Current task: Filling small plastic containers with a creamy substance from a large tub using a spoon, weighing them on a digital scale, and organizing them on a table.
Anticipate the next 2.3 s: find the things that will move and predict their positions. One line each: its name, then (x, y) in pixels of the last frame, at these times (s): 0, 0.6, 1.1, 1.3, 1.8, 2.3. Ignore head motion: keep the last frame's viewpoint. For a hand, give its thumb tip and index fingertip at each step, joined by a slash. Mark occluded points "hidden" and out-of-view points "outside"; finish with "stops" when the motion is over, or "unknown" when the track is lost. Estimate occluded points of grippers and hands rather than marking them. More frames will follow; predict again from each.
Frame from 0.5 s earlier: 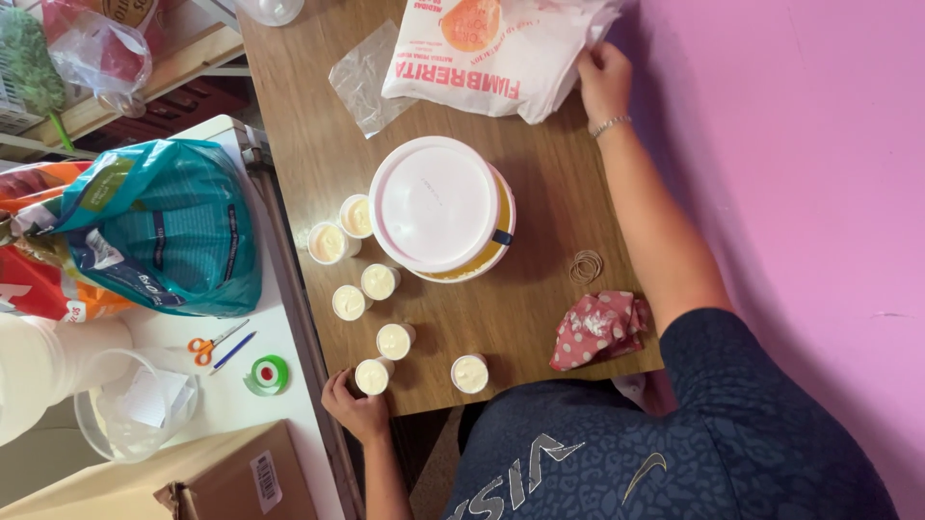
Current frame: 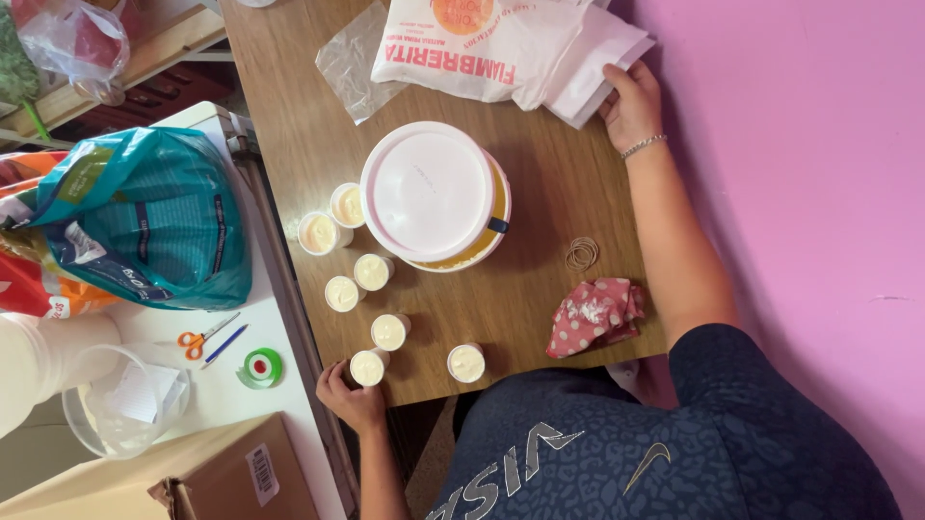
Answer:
stack of translucent plastic sheets: (596, 66) (569, 75) hidden hidden hidden hidden
right hand: (605, 68)/(611, 56) (563, 36)/(570, 26) outside/(571, 0) (563, 21)/(568, 7) (569, 41)/(567, 38) (571, 43)/(576, 25)

